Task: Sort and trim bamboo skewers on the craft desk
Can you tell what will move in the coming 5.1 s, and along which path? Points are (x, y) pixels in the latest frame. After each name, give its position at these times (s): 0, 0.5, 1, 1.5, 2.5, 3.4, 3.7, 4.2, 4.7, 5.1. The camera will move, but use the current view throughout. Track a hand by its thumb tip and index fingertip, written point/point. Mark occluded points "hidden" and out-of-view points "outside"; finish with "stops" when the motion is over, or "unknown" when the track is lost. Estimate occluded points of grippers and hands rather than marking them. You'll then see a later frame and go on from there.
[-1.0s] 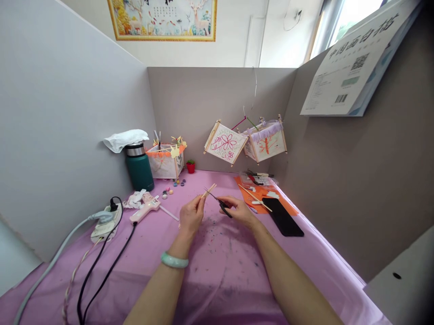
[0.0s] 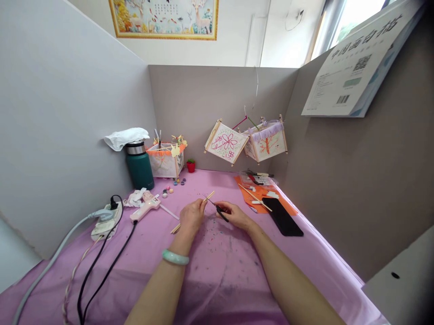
black-handled scissors: (218, 209) (218, 208) (219, 209) (218, 207) (218, 209) (217, 208) (219, 208) (236, 199) (240, 203) (243, 204)
small bunch of bamboo skewers: (194, 210) (192, 210) (193, 210) (194, 209) (193, 210) (194, 210) (194, 209) (191, 196) (193, 199) (198, 203)
left hand: (205, 202)/(203, 206) (203, 202)/(201, 199) (203, 201)/(204, 203) (205, 202)/(205, 206) (202, 203)/(201, 197) (204, 202)/(203, 205) (203, 202)/(203, 202) (194, 195)/(195, 195) (196, 194)/(197, 191) (203, 196)/(203, 196)
right hand: (217, 215)/(213, 205) (217, 212)/(213, 207) (217, 213)/(213, 206) (218, 214)/(213, 204) (216, 214)/(213, 209) (216, 215)/(213, 206) (217, 214)/(214, 207) (239, 204)/(241, 196) (243, 205)/(245, 205) (206, 219)/(203, 215)

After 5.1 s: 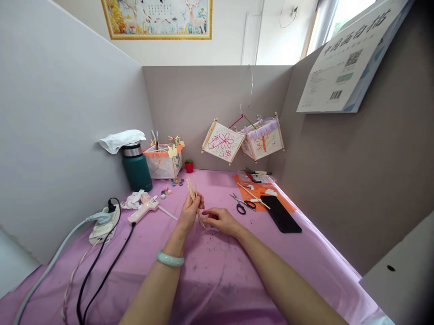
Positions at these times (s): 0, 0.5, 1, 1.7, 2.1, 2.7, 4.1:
small bunch of bamboo skewers: (196, 203) (205, 200) (203, 201) (205, 202) (204, 207) (196, 222) (196, 222)
crumpled white plastic bag: (122, 140) (122, 140) (122, 140) (122, 140) (130, 134) (131, 135) hidden
left hand: (200, 196)/(200, 196) (207, 200)/(211, 194) (203, 196)/(212, 196) (202, 195)/(207, 192) (141, 139)/(130, 128) (135, 144)/(126, 138) (139, 143)/(130, 137)
right hand: (204, 219)/(202, 215) (204, 217)/(204, 220) (204, 219)/(206, 223) (203, 218)/(206, 224) (205, 219)/(208, 226) (215, 237)/(219, 238) unknown

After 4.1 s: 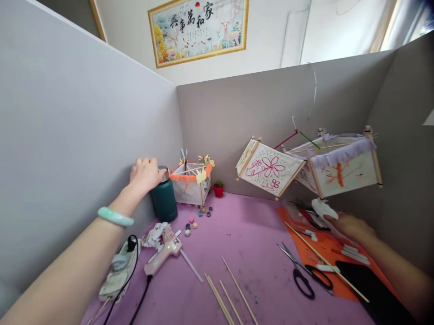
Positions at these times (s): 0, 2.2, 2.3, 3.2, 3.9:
small bunch of bamboo skewers: (229, 296) (229, 296) (229, 296) (241, 285) (262, 261)
crumpled white plastic bag: hidden (344, 215) (346, 219) (344, 226) (344, 226)

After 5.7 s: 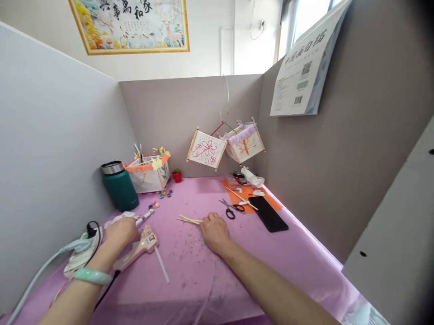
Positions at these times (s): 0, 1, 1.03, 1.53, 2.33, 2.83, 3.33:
small bunch of bamboo skewers: (198, 222) (199, 231) (199, 231) (194, 227) (208, 192) (207, 203) (203, 213)
pink hot glue gun: (141, 246) (141, 247) (141, 247) (119, 245) (117, 250) stops
left hand: (132, 228)/(133, 228) (134, 254)/(128, 250) (134, 257)/(127, 255) (111, 256)/(109, 258) (223, 274)/(219, 249) (226, 271)/(225, 253) (204, 202)/(209, 200)
right hand: (201, 223)/(204, 224) (223, 196)/(224, 194) (219, 199)/(220, 198) (196, 232)/(199, 225) (207, 202)/(204, 204) (203, 214)/(202, 221) (197, 222)/(196, 235)

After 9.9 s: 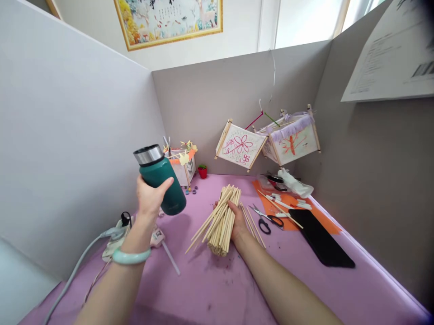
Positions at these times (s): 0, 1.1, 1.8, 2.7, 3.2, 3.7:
teal steel-rimmed bottle: (161, 181) (176, 206) stops
large bundle of bamboo skewers: (221, 220) (231, 202) (237, 211) (231, 214) (240, 219) (239, 217)
right hand: (226, 202)/(219, 203) (224, 195)/(225, 185) (235, 210)/(231, 201) (224, 213)/(220, 202) (236, 205)/(231, 205) (240, 205)/(235, 205)

